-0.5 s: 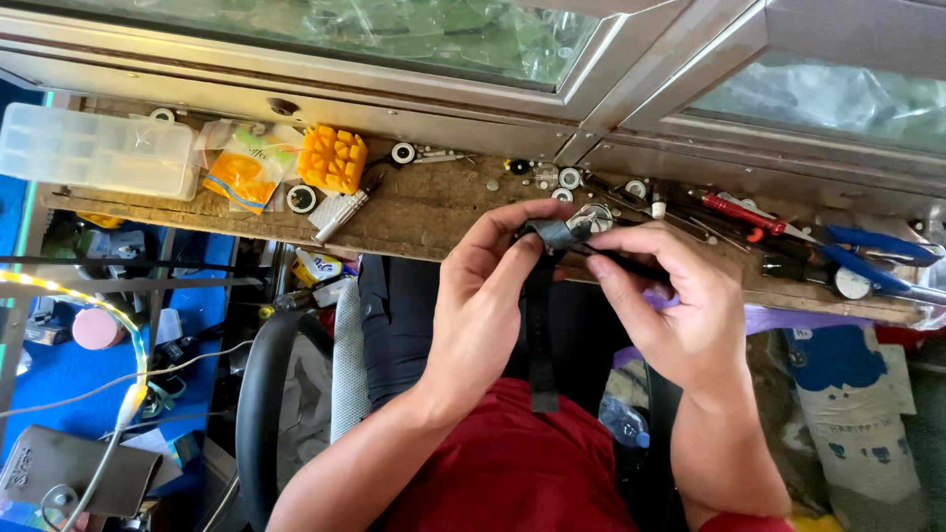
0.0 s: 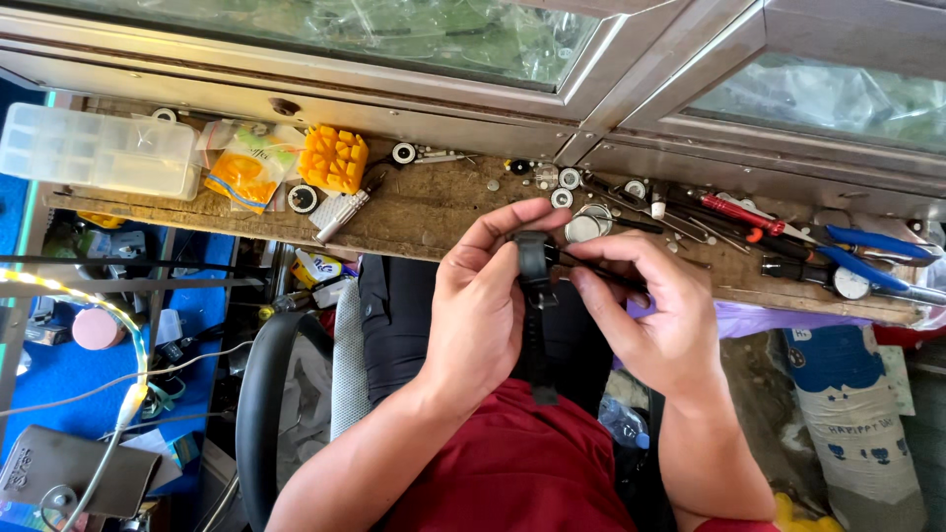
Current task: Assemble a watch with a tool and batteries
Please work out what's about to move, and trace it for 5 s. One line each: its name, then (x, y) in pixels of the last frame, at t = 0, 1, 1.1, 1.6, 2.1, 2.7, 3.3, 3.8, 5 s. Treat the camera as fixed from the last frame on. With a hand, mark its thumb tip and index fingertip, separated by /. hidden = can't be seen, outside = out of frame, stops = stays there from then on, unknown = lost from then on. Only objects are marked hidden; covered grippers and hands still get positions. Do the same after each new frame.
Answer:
black digital wristwatch: (535, 260) (543, 280) (547, 280) (599, 279) (580, 268) (565, 258) (567, 261) (572, 272) (571, 279)
black tweezers: (609, 273) (647, 299) (630, 286) (649, 349) (632, 341) (650, 323) (660, 326) (672, 313) (682, 295)
left hand: (530, 247)/(543, 207) (534, 267)/(578, 228) (538, 271)/(579, 227) (562, 300)/(554, 209) (563, 305)/(558, 259) (550, 292)/(524, 242) (552, 293)/(535, 247) (558, 305)/(550, 241) (558, 309)/(555, 248)
right hand: (577, 270)/(574, 254) (603, 293)/(610, 265) (584, 294)/(597, 261) (629, 287)/(634, 283) (607, 280)/(619, 284) (589, 282)/(611, 249) (593, 285)/(609, 250) (602, 291)/(614, 258) (599, 298)/(614, 272)

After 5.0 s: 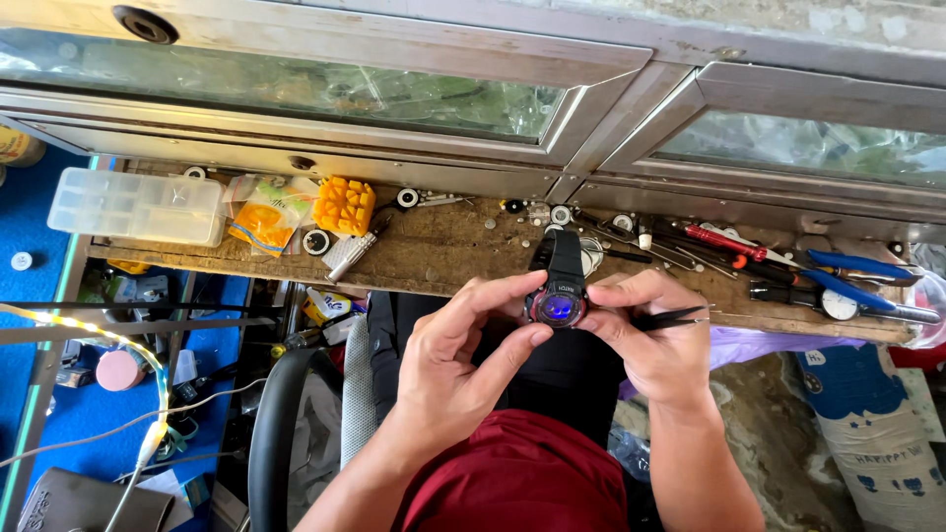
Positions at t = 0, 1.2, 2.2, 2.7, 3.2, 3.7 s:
black digital wristwatch: (557, 306) (540, 281) (533, 281) (534, 277) (518, 272) (520, 283)
black tweezers: (662, 318) (637, 314) (629, 314) (629, 312) (577, 332) (576, 338)
left hand: (544, 334)/(538, 278) (522, 304)/(523, 244) (518, 304)/(523, 245) (517, 308)/(509, 262) (498, 296)/(473, 246) (501, 306)/(492, 251)
right hand: (587, 324)/(599, 298) (563, 302)/(577, 275) (556, 303)/(572, 273) (564, 288)/(566, 262) (514, 306)/(532, 244) (517, 307)/(528, 253)

